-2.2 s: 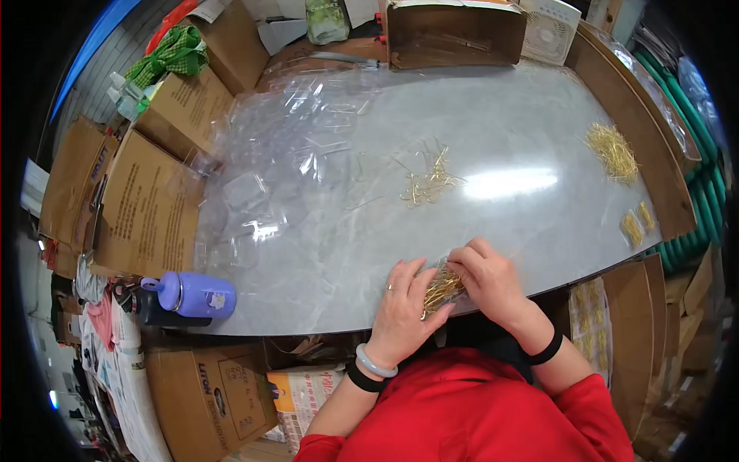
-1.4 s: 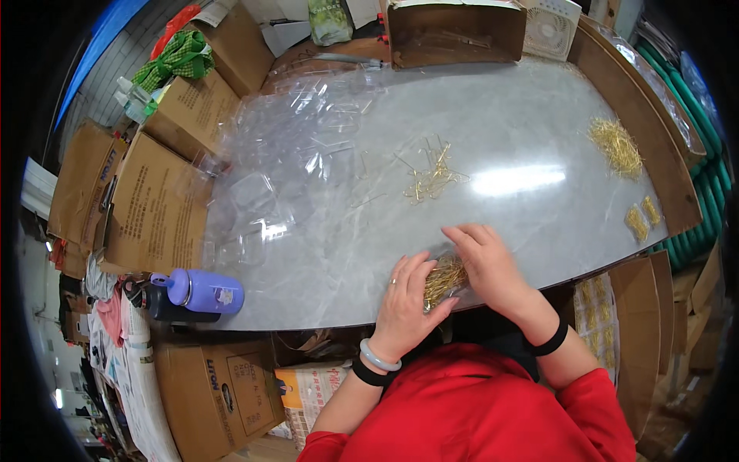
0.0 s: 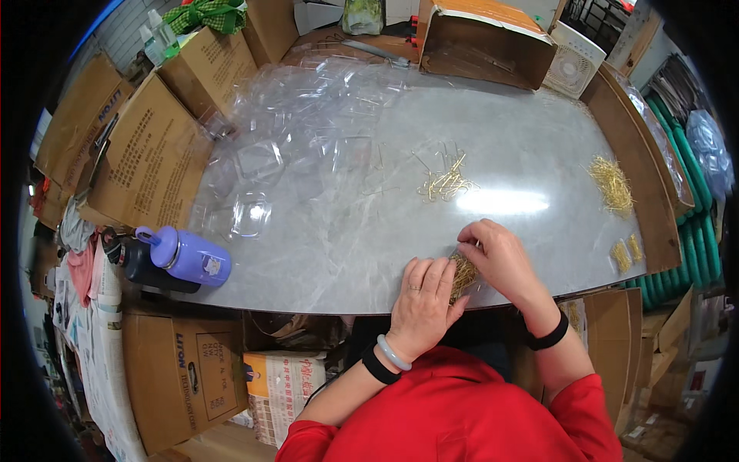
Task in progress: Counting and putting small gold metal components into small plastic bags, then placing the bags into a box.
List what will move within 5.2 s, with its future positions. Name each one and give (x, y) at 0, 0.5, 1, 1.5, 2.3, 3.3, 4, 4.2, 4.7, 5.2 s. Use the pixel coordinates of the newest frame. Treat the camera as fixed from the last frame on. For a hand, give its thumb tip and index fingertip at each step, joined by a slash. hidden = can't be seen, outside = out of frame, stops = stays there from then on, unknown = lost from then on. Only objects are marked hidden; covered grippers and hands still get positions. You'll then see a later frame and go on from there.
clear plastic tray of gold pins: (458, 276) (460, 276) (457, 279) (458, 276) (447, 283) (435, 286) (426, 275) (391, 270) (383, 266) (375, 245)
small bunch of gold pins: (446, 179) (446, 179) (446, 179) (446, 179) (446, 179) (446, 179) (446, 179) (442, 179) (456, 213) (471, 257)
left hand: (462, 299)/(452, 263) (464, 298)/(454, 263) (460, 298)/(452, 262) (458, 294)/(449, 262) (457, 306)/(439, 258) (435, 309)/(419, 247) (419, 300)/(404, 258) (391, 295)/(369, 257) (382, 293)/(359, 252) (391, 289)/(377, 258)
right hand: (465, 246)/(466, 239) (474, 243)/(479, 239) (476, 261)/(475, 258) (481, 279)/(486, 279) (460, 282)/(461, 266) (442, 306)/(444, 264) (462, 198)/(474, 162) (431, 190)/(442, 149) (399, 225)/(380, 195) (481, 279)/(467, 246)

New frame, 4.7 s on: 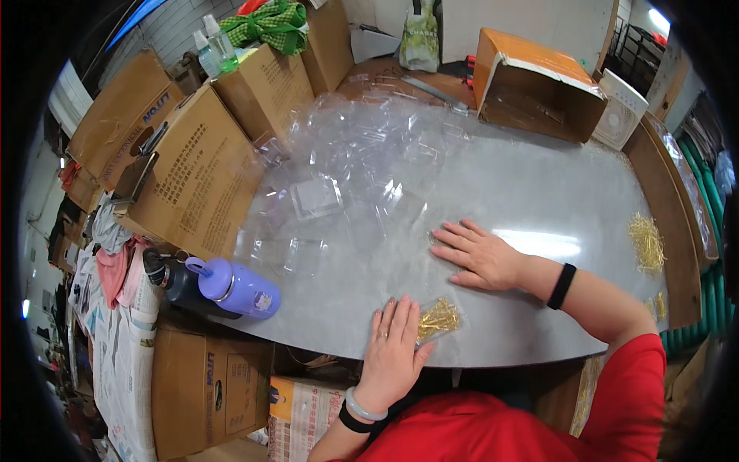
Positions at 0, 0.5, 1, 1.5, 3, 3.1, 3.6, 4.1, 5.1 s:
clear plastic tray of gold pins: (435, 320) (433, 300) stops
small bunch of gold pins: (507, 273) (516, 317) (515, 318) (518, 311) (524, 326) (521, 324) (505, 330) (513, 336) (504, 337)
left hand: (430, 344)/(414, 304) (440, 342)/(433, 313) (487, 338)/(488, 323) (509, 334)/(492, 304) (506, 345)/(518, 317) (505, 345)/(514, 320) (496, 340)/(505, 311) (496, 347)/(514, 313) (495, 342)/(501, 305)
right hand: (452, 279)/(436, 246) (522, 336)/(514, 304) (500, 345)/(528, 295) (541, 337)/(546, 311) (539, 336)/(543, 323) (534, 336)/(538, 322) (513, 347)/(518, 321) (520, 355)/(537, 325) (510, 350)/(514, 325)

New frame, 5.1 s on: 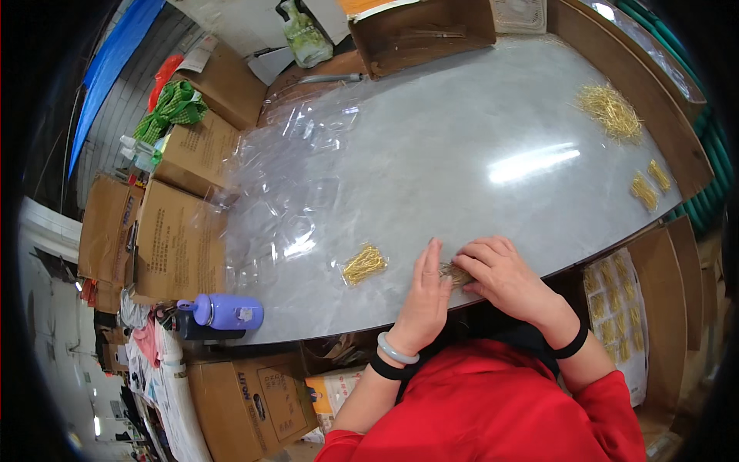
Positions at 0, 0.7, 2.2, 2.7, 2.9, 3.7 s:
small bunch of gold pins: (456, 275) (453, 276) (458, 273) (456, 273) (452, 275) (436, 281)
left hand: (450, 283)/(437, 244) (445, 277)/(444, 258) (439, 291)/(445, 258) (439, 292)/(441, 253) (439, 288)/(438, 256) (431, 320)/(409, 283)
right hand: (472, 286)/(458, 259) (479, 279)/(463, 260) (473, 293)/(456, 256) (460, 290)/(451, 257) (457, 291)/(447, 272) (442, 287)/(437, 273)

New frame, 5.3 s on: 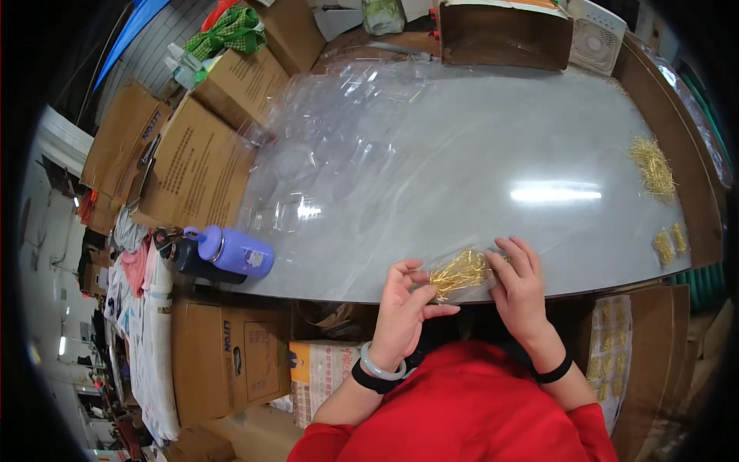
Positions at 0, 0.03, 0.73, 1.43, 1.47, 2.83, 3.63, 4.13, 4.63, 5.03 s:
clear plastic tray of gold pins: (454, 275) (455, 275) (471, 297) (462, 339) (463, 340) (445, 333) (470, 271) (451, 265) (485, 267) (484, 269)
small bunch of gold pins: (476, 262) (476, 262) (476, 262) (484, 262) (483, 262) (453, 330) hidden hidden hidden hidden
left hand: (429, 286)/(426, 270) (431, 286)/(427, 266) (447, 300)/(453, 272) (443, 322)/(459, 315) (445, 322)/(461, 316) (432, 317)/(447, 309) (452, 245)/(449, 250) (440, 258)/(436, 244) (483, 288)/(467, 257) (483, 286)/(472, 245)
right hand: (500, 272)/(493, 254) (501, 270)/(495, 253) (502, 301)/(506, 276) (509, 273)/(509, 248) (505, 273)/(504, 248) (454, 347)/(451, 329) (463, 281)/(459, 264) (459, 274)/(468, 247) (517, 264)/(518, 243) (513, 262)/(513, 248)

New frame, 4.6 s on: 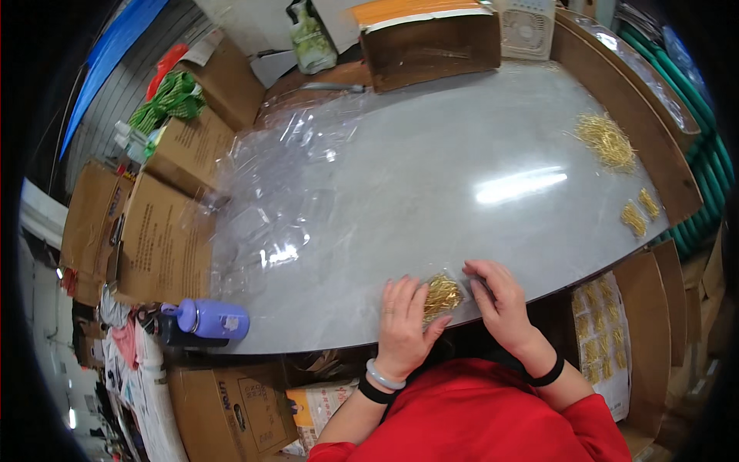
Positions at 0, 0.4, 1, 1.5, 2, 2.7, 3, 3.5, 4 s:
left hand: (445, 313)/(423, 288) (446, 311)/(423, 277) (447, 312)/(432, 282) (448, 309)/(432, 276) (444, 308)/(429, 280) (432, 318)/(412, 273) (432, 319)/(408, 271) (424, 311)/(415, 307) (423, 297)/(410, 285)
right hand: (473, 284)/(469, 264) (470, 282)/(466, 269) (460, 276)/(446, 267) (461, 292)/(462, 274) (455, 289)/(457, 268) (448, 294)/(446, 279) (430, 298)/(432, 278) (440, 289)/(441, 278) (440, 289)/(440, 279)

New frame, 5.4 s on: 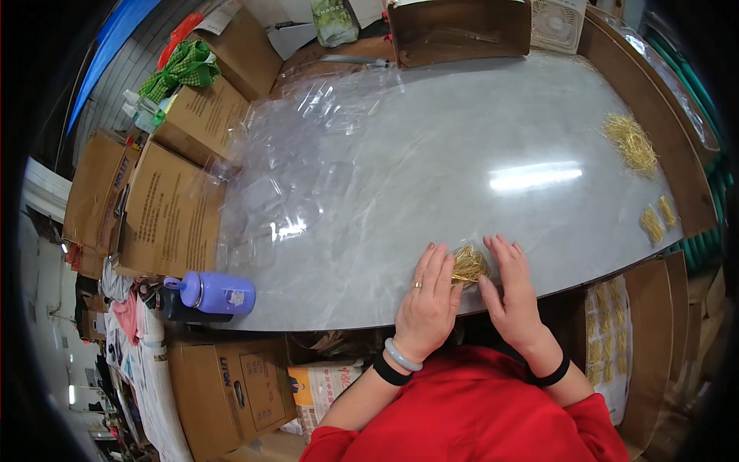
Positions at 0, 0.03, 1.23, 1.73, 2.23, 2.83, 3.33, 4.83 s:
clear plastic tray of gold pins: (465, 266) (466, 265) (464, 265) (460, 274) (490, 260) (485, 263) (484, 267) (471, 266)
left hand: (457, 285)/(451, 253) (457, 285)/(451, 253) (457, 284)/(452, 250) (429, 309)/(420, 243) (438, 304)/(429, 251) (474, 280)/(466, 245) (468, 282)/(467, 248) (462, 283)/(453, 247)
right hand: (474, 288)/(482, 242) (477, 287)/(487, 244) (471, 279)/(470, 245) (449, 293)/(454, 254) (478, 275)/(485, 239) (481, 297)/(497, 243) (489, 292)/(501, 253) (467, 290)/(467, 248)

